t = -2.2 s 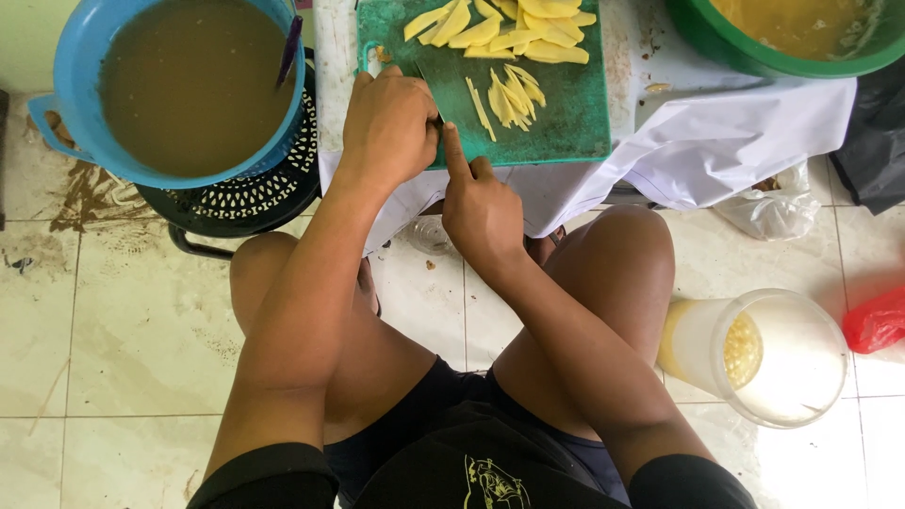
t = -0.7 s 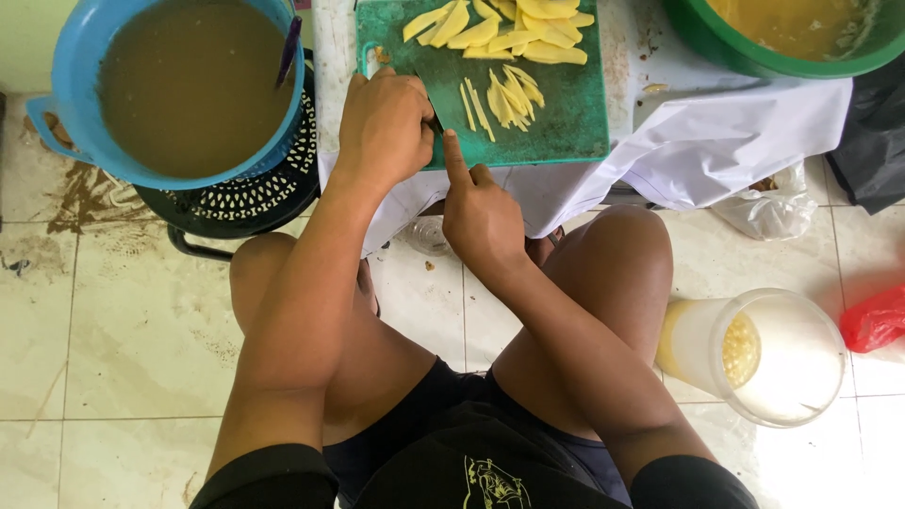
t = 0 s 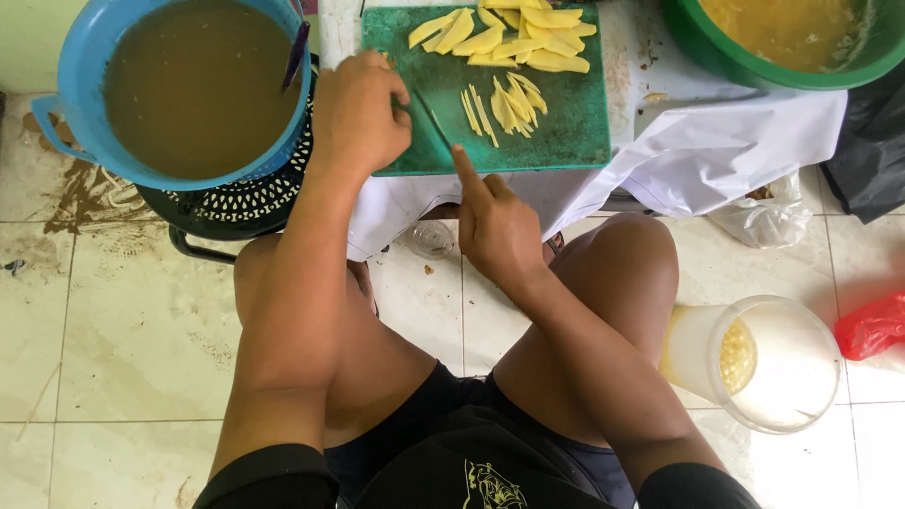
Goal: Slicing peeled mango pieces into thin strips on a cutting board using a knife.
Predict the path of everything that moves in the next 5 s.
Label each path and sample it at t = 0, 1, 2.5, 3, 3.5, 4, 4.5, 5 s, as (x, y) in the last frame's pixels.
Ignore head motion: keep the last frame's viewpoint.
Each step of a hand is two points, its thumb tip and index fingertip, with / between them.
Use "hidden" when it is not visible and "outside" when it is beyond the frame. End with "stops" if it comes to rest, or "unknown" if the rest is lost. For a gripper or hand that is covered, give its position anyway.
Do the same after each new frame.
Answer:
black-handled kitchen knife: (447, 141) (544, 101) (474, 133) (457, 145) (448, 141) (444, 136) (453, 127) (446, 139)
peeled yellow mango slice: (455, 31) (458, 30) (422, 119) (432, 125) stops
left hand: (389, 112)/(398, 114) (444, 56)/(436, 41) (395, 122)/(396, 117) (413, 129)/(418, 120) (412, 122)/(418, 123) stops
right hand: (472, 200)/(462, 149) (552, 154)/(558, 101) (497, 178)/(486, 129) (486, 200)/(476, 155) (469, 197)/(461, 148) (470, 200)/(459, 145) (472, 187)/(465, 134) (467, 195)/(459, 144)

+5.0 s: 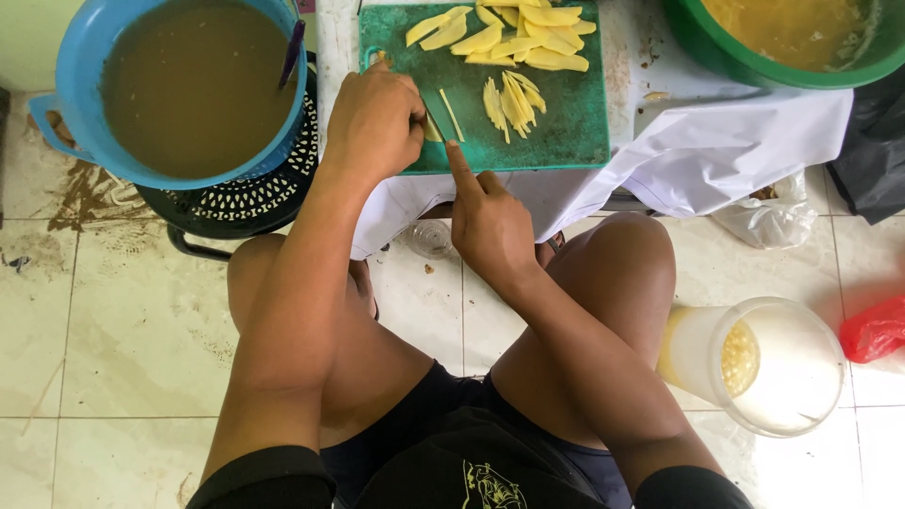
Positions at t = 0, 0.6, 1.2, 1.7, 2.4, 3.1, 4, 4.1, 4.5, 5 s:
black-handled kitchen knife: (443, 139) (439, 136) (462, 123) (437, 140) (427, 124) (440, 136) (426, 123) (443, 123) (448, 133) (434, 140)
right hand: (464, 196)/(456, 143) (462, 197)/(452, 143) (478, 180)/(472, 130) (462, 200)/(451, 145) (451, 185)/(441, 129) (463, 197)/(453, 142) (450, 185)/(441, 128) (462, 183)/(454, 128) (468, 193)/(462, 139) (459, 201)/(448, 146)

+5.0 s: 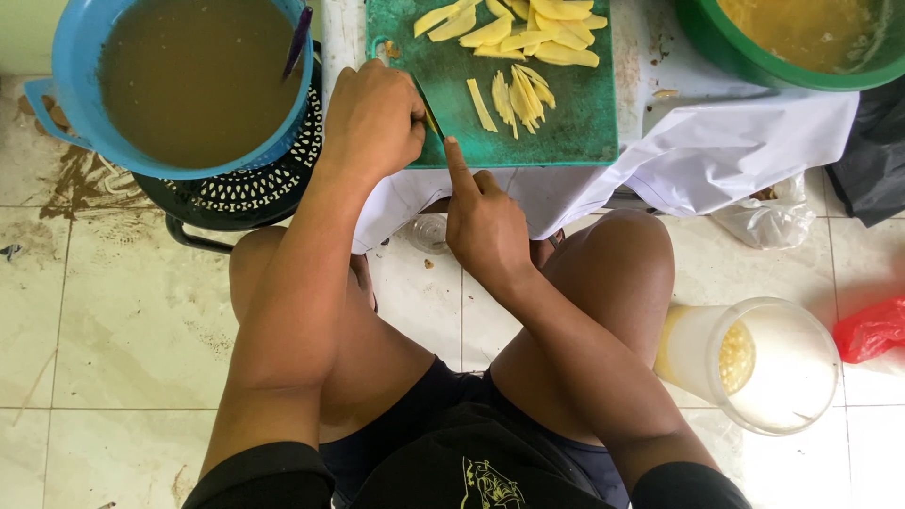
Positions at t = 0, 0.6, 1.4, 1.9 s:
black-handled kitchen knife: (441, 134) (430, 120) (450, 127) (496, 142)
left hand: (405, 119)/(410, 124) (408, 117)/(407, 126) (387, 100)/(397, 96) (461, 119)/(474, 119)
right hand: (464, 197)/(455, 141) (453, 184)/(445, 126) (470, 184)/(463, 133) (508, 177)/(489, 144)

